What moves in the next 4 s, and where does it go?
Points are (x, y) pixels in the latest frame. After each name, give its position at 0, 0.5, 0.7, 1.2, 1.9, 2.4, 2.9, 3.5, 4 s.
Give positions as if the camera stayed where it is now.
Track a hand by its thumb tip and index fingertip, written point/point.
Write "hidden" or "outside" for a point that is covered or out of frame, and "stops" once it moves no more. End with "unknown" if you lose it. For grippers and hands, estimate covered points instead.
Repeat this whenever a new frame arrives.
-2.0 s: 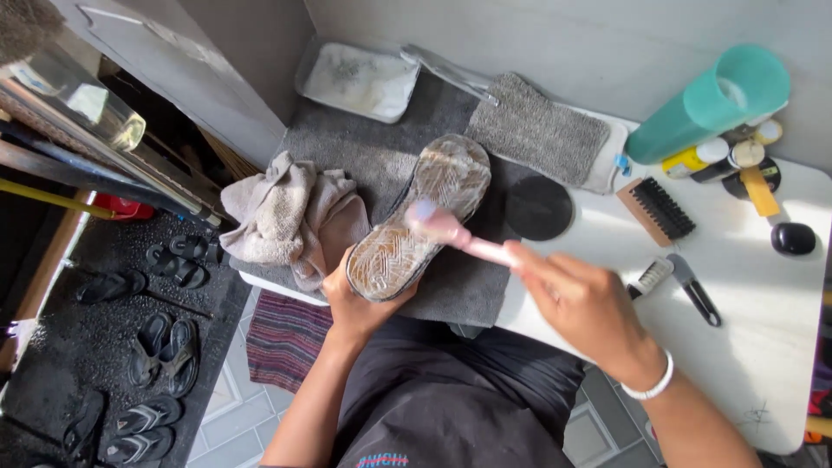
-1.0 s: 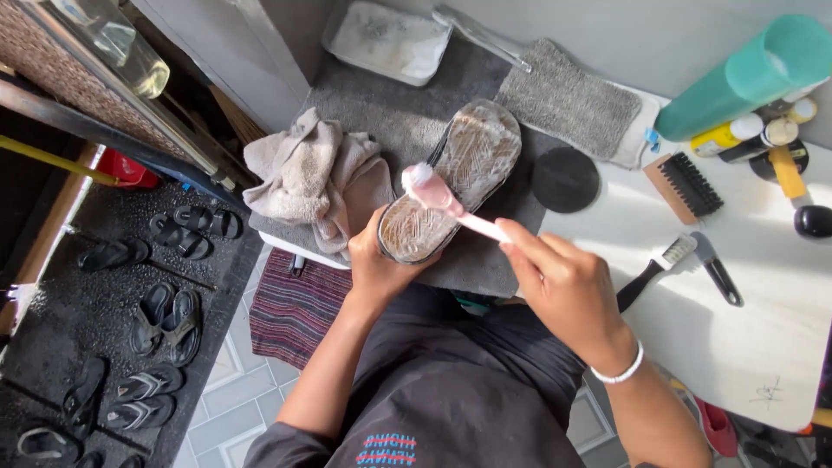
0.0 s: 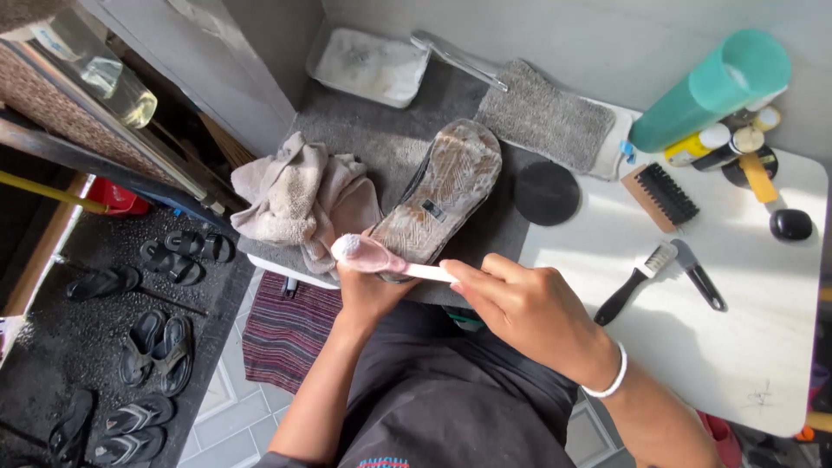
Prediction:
pink long-handled brush: (408, 269) (420, 238) (432, 235) (489, 216) (521, 194) (528, 159) (517, 157) (519, 145) (505, 162)
right hand: (464, 279)/(435, 262) (470, 257)/(447, 242) (477, 253)/(464, 240) (528, 243)/(520, 227) (557, 214)/(545, 204) (557, 179)/(555, 181) (550, 174)/(540, 167) (552, 166)/(542, 152) (535, 175)/(531, 175)

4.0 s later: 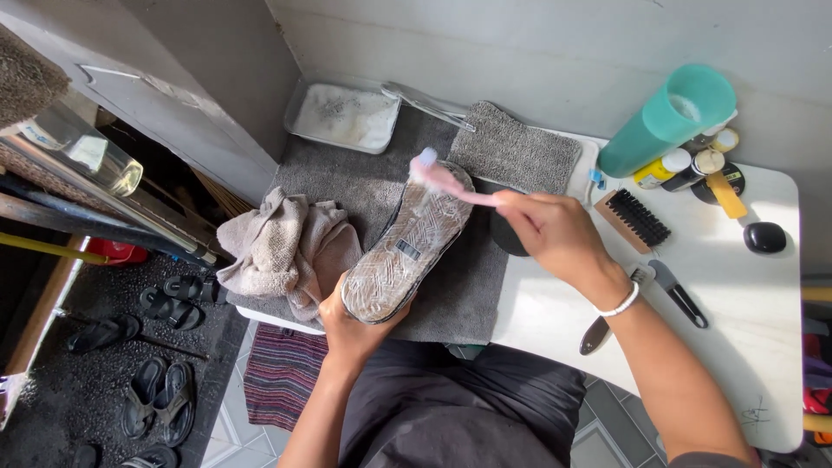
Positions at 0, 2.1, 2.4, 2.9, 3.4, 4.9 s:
pink long-handled brush: (471, 196) (468, 194) (468, 195) (466, 193) (465, 191) (441, 217)
left hand: (412, 297)/(371, 277) outside (473, 375)/(446, 385) (410, 352)/(402, 376) (406, 326)/(330, 290) (408, 293)/(374, 290)
right hand: (499, 208)/(497, 207) (495, 206)/(496, 213) (499, 213)/(491, 205) (497, 212)/(490, 202) (497, 208)/(490, 197) (473, 234)/(470, 228)

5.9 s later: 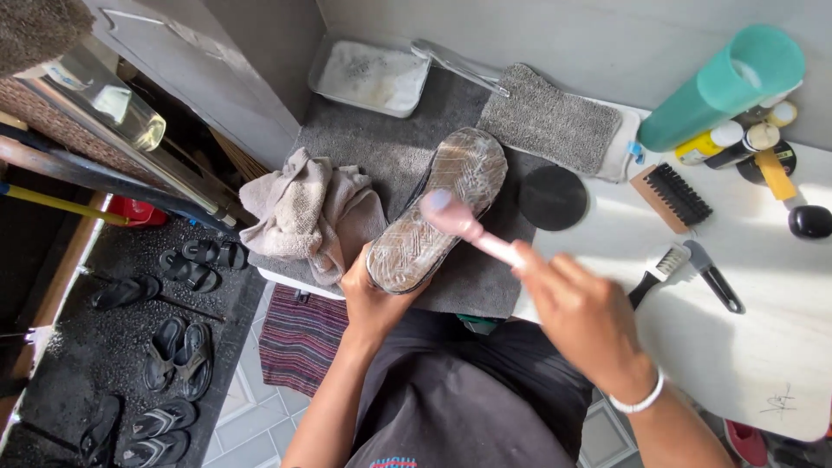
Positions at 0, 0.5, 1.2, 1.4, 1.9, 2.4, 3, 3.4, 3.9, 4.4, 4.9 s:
pink long-handled brush: (482, 239) (456, 249) (454, 275) (480, 250) (523, 201) (502, 192) (503, 164) (461, 203) (507, 155) (514, 154) (524, 170)
right hand: (519, 275)/(515, 247) (503, 272)/(482, 255) (504, 294)/(483, 278) (523, 276)/(507, 257) (563, 227)/(556, 218) (542, 214)/(539, 209) (536, 183)/(539, 172) (496, 213)/(499, 214) (532, 177)/(536, 179) (539, 170)/(547, 173) (556, 183)/(558, 190)

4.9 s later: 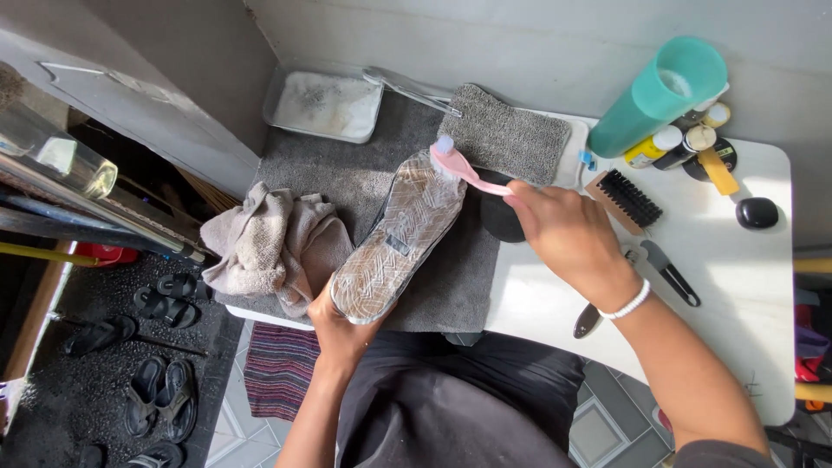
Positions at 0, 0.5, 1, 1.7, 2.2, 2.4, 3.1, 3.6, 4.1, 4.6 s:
pink long-handled brush: (480, 185) (489, 189) (464, 185) (459, 185) (461, 182) (433, 233) (469, 161) (472, 162) (465, 161) (418, 254)
right hand: (510, 196)/(515, 202) (516, 213)/(527, 210) (484, 208)/(490, 196) (485, 209)/(491, 202) (488, 204)/(490, 194) (477, 250)/(468, 237) (497, 181)/(502, 175) (499, 183)/(505, 179) (491, 178)/(500, 181) (462, 285)/(446, 263)

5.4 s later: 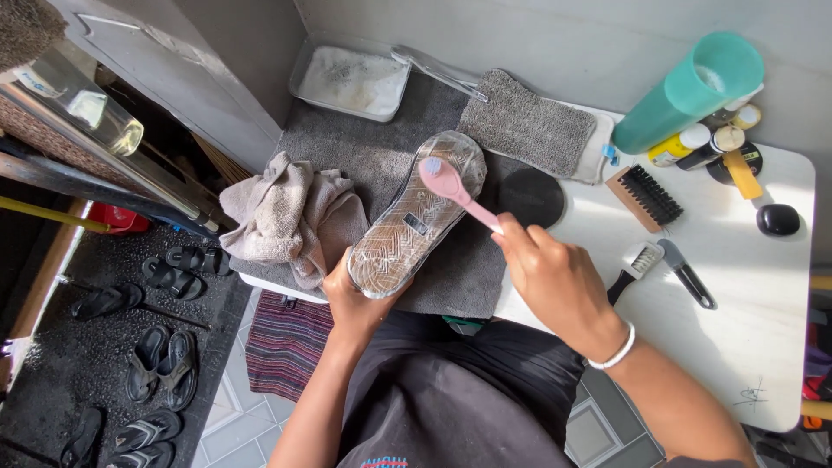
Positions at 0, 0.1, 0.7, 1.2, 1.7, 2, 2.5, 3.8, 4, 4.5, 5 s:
pink long-handled brush: (472, 207) (449, 239) (503, 182) (445, 280) (424, 278) (430, 270) (445, 248) (449, 237) (421, 261) (430, 273) (479, 236)
right hand: (498, 240)/(498, 222) (486, 276)/(476, 254) (526, 205)/(531, 203) (471, 322)/(475, 295) (471, 296)/(461, 285) (476, 287)/(466, 276) (489, 268)/(478, 257) (484, 260)/(489, 252) (465, 279)/(456, 265) (476, 291)/(464, 274) (512, 266)/(507, 253)

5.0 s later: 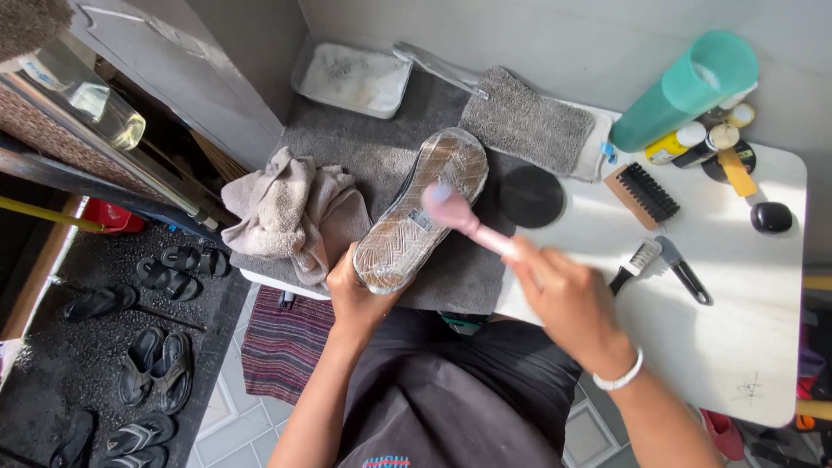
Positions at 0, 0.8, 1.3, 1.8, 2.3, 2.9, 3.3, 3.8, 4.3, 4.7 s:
sneaker with brown soapy sole: (422, 214) (420, 215) (418, 216) (416, 211) (401, 201) (407, 207) (412, 208) (420, 214) (425, 215) (428, 219)
pink long-handled brush: (480, 233) (473, 216) (486, 174) (492, 148) (503, 177) (463, 247) (515, 171) (492, 199) (458, 255) (445, 295)
left hand: (407, 265)/(376, 262) (408, 265)/(376, 265) (408, 264)/(374, 267) (411, 259)/(378, 255) (406, 246)/(373, 235) (406, 252)/(374, 231) (416, 254)/(376, 244) (406, 262)/(375, 266) (405, 264)/(376, 257) (406, 271)/(380, 256)
right hand: (513, 262)/(508, 249) (513, 237)/(510, 223) (513, 199)/(514, 187) (514, 167)/(526, 169) (527, 203)/(526, 200) (484, 289)/(484, 262) (545, 199)/(542, 199) (518, 230)/(519, 222) (484, 297)/(485, 274) (480, 339)/(483, 310)

